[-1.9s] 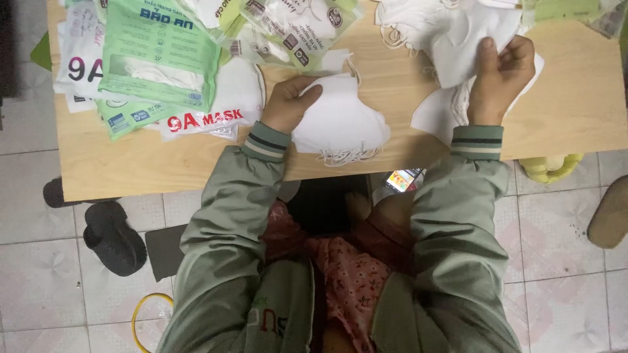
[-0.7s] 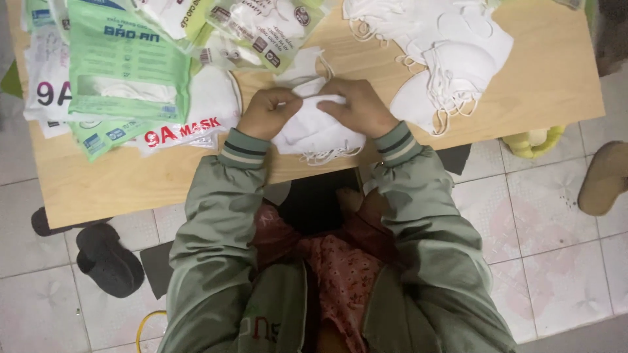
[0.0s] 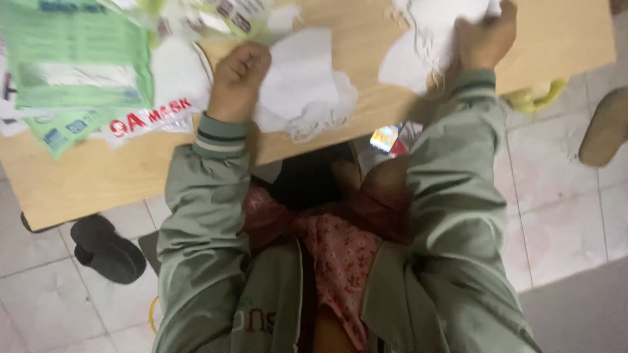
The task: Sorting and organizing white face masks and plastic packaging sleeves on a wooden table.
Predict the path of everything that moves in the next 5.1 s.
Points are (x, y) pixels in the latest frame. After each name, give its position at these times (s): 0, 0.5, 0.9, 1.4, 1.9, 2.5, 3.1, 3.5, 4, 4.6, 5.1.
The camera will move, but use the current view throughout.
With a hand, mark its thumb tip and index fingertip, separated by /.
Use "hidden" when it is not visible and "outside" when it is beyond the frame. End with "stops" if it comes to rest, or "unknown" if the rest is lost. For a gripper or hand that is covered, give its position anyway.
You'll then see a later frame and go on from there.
white face mask: (471, 18) (394, 39) (307, 63) (299, 60) (302, 66) (297, 66) hidden hidden hidden hidden hidden
white face mask: hidden hidden hidden (448, 18) (452, 20) (426, 1) (312, 62) (335, 29) (306, 67) stops
left hand: (266, 62)/(272, 56) (269, 59)/(272, 49) (274, 53)/(282, 45) (280, 62)/(278, 37) (282, 68)/(288, 44) (278, 57)/(285, 45) (275, 49)/(288, 45) (278, 56)/(285, 45) (283, 69)/(285, 38) (279, 65)/(287, 48) (280, 64)/(288, 48)

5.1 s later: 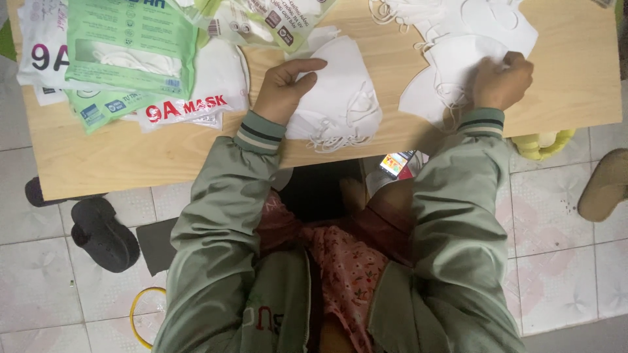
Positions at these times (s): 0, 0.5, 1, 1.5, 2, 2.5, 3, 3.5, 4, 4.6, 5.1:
white face mask: (461, 64) (370, 67) (334, 87) (334, 87) hidden hidden hidden hidden hidden hidden hidden
white face mask: hidden hidden (448, 60) (454, 61) (353, 80) (339, 85) (334, 87) hidden hidden hidden hidden
white face mask: hidden hidden hidden hidden hidden (449, 68) (456, 49) (345, 78) (334, 71) (336, 87) hidden
white face mask: (420, 97) (420, 97) (420, 97) (420, 97) (420, 97) (420, 97) (420, 97) (420, 97) (417, 86) (424, 72) (334, 83)
left hand: (312, 79)/(322, 66) (314, 68)/(322, 65) (316, 83)/(316, 59) (312, 86)/(321, 71) (315, 69)/(324, 70) (315, 79)/(317, 74) (309, 80)/(309, 74) (310, 70)/(318, 67) (307, 71)/(311, 62) (312, 80)/(318, 68) (315, 72)/(323, 65)
right hand: (492, 62)/(500, 59) (409, 52)/(415, 51) (462, 46)/(471, 37) (491, 51)/(496, 52) (388, 57)/(394, 47) (470, 55)/(494, 44) (484, 46)/(492, 48) (370, 71)/(369, 57) (420, 55)/(434, 47) (436, 60)/(443, 48) (356, 69)/(361, 57)

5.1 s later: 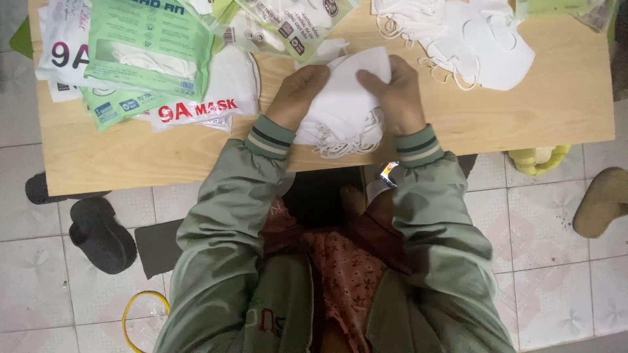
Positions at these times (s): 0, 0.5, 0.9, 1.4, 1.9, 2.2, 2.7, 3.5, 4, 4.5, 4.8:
white face mask: (348, 88) (275, 41) (255, 39) (237, 43) (258, 51) hidden hidden hidden hidden hidden hidden
stack of white face masks: (341, 132) (335, 115) (327, 116) (435, 44) (424, 43) stops
white face mask: hidden hidden hidden hidden hidden (359, 52) (305, 72) (316, 86) hidden hidden hidden
white face mask: hidden hidden hidden hidden (459, 9) (459, 9) (459, 9) outside (317, 83) (335, 84) (334, 85)
white face mask: hidden hidden hidden hidden hidden hidden hidden hidden (452, 27) (453, 22) (468, 18)
left hand: (324, 78)/(331, 72) (262, 41)/(262, 28) (259, 42)/(259, 27) (267, 47)/(266, 31) (277, 56)/(278, 41) (275, 59)/(277, 43) (283, 49)/(292, 56) (301, 78)/(309, 53) (311, 56)/(304, 60) (312, 86)/(323, 52) (313, 84)/(324, 68)
right hand: (363, 77)/(368, 66) (352, 97)/(368, 62) (348, 117)/(359, 75) (465, 36)/outside (346, 57)/(345, 37) (379, 53)/(380, 45) (327, 74)/(327, 67) (453, 21)/(456, 9) (333, 100)/(320, 91) (453, 53)/(456, 31) (467, 37)/(466, 27)

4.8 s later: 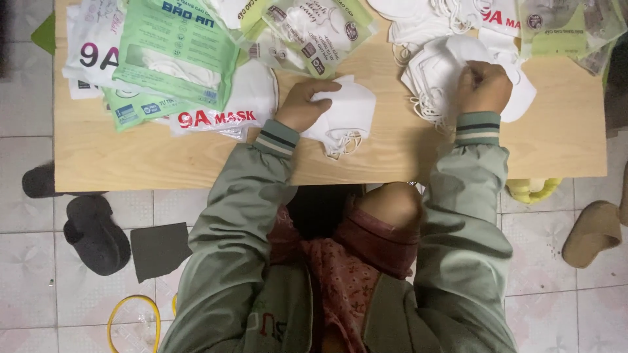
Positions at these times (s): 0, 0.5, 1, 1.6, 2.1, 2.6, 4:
white face mask: (471, 57) (339, 101) (343, 100) (345, 103) hidden hidden hidden
white face mask: hidden (455, 70) (452, 64) (453, 66) (366, 97) (352, 106) hidden
white face mask: hidden hidden hidden hidden (453, 67) (448, 66) (352, 104)
left hand: (326, 104)/(337, 90) (335, 79)/(332, 83) (328, 94)/(334, 70) (330, 97)/(339, 86) (336, 75)/(340, 82) (335, 93)/(338, 83) (331, 95)/(341, 83)
right hand: (469, 73)/(468, 64) (338, 120)/(340, 111) (445, 88)/(456, 74) (449, 86)/(455, 81) (377, 105)/(380, 100) (432, 79)/(433, 77) (420, 88)/(430, 79)

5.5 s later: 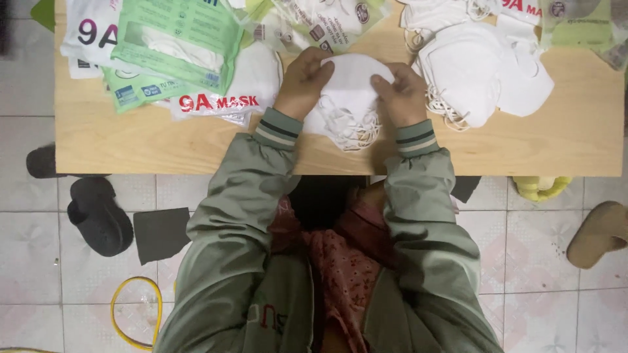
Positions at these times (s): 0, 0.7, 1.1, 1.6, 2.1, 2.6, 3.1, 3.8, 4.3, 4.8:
white face mask: (353, 83) (311, 46) (312, 55) hidden hidden hidden hidden hidden hidden hidden
white face mask: hidden (344, 97) (400, 62) (354, 76) (347, 80) (294, 50) (300, 57) hidden hidden hidden
white face mask: hidden hidden hidden hidden hidden (345, 103) (379, 82) (342, 74) (297, 50) (310, 61)
white face mask: hidden hidden hidden hidden hidden hidden hidden hidden (339, 106) (384, 78)
left hand: (331, 69)/(333, 54) (289, 53)/(261, 10) (288, 54)/(277, 18) (318, 70)/(322, 51) (317, 67)/(322, 50) (259, 40)/(266, 30) (278, 48)/(277, 27) (313, 64)/(311, 43) (268, 44)/(266, 26) (290, 55)/(288, 38)
right hand: (374, 79)/(379, 65) (359, 92)/(365, 70) (433, 65)/(437, 57) (391, 73)/(393, 68) (380, 76)/(382, 69) (366, 100)/(374, 82) (404, 74)/(409, 66) (374, 78)/(380, 70) (358, 103)/(363, 86) (407, 76)/(409, 66)

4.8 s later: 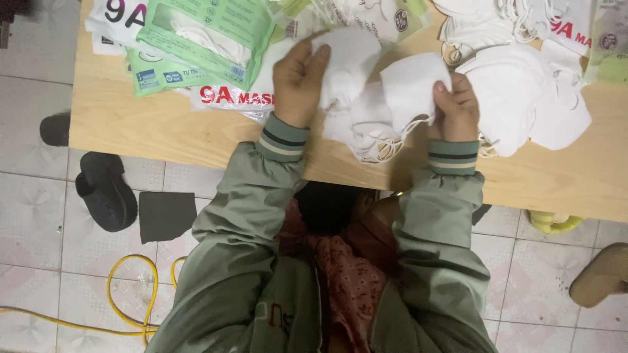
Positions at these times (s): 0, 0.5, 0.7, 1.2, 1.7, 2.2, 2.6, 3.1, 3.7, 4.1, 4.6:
white face mask: (414, 86) (380, 87) (371, 86) (361, 88) (329, 50) (336, 52) (341, 61) hidden hidden hidden hidden
white face mask: hidden hidden hidden hidden (371, 108) (384, 102) (409, 81) (356, 72) (337, 54) (340, 59) (339, 62)
white face mask: hidden hidden hidden hidden hidden hidden hidden (364, 130) (377, 109) (389, 109) (406, 79)
left hand: (327, 52)/(327, 36) (355, 76)/(357, 53) (349, 77)/(354, 53) (349, 79)/(344, 53) (307, 54)/(272, 2) (314, 54)/(316, 25) (332, 53)/(329, 37) (338, 63)/(335, 37) (314, 49)/(313, 27) (318, 52)/(319, 32) (327, 51)/(327, 37)
right hand: (438, 86)/(442, 77) (406, 86)/(409, 81) (395, 89)/(397, 81) (385, 98)/(388, 86) (390, 99)/(407, 89) (409, 100)/(413, 99) (427, 89)/(432, 76) (394, 92)/(402, 81) (392, 109)/(404, 78) (416, 96)/(419, 86) (435, 80)/(440, 82)

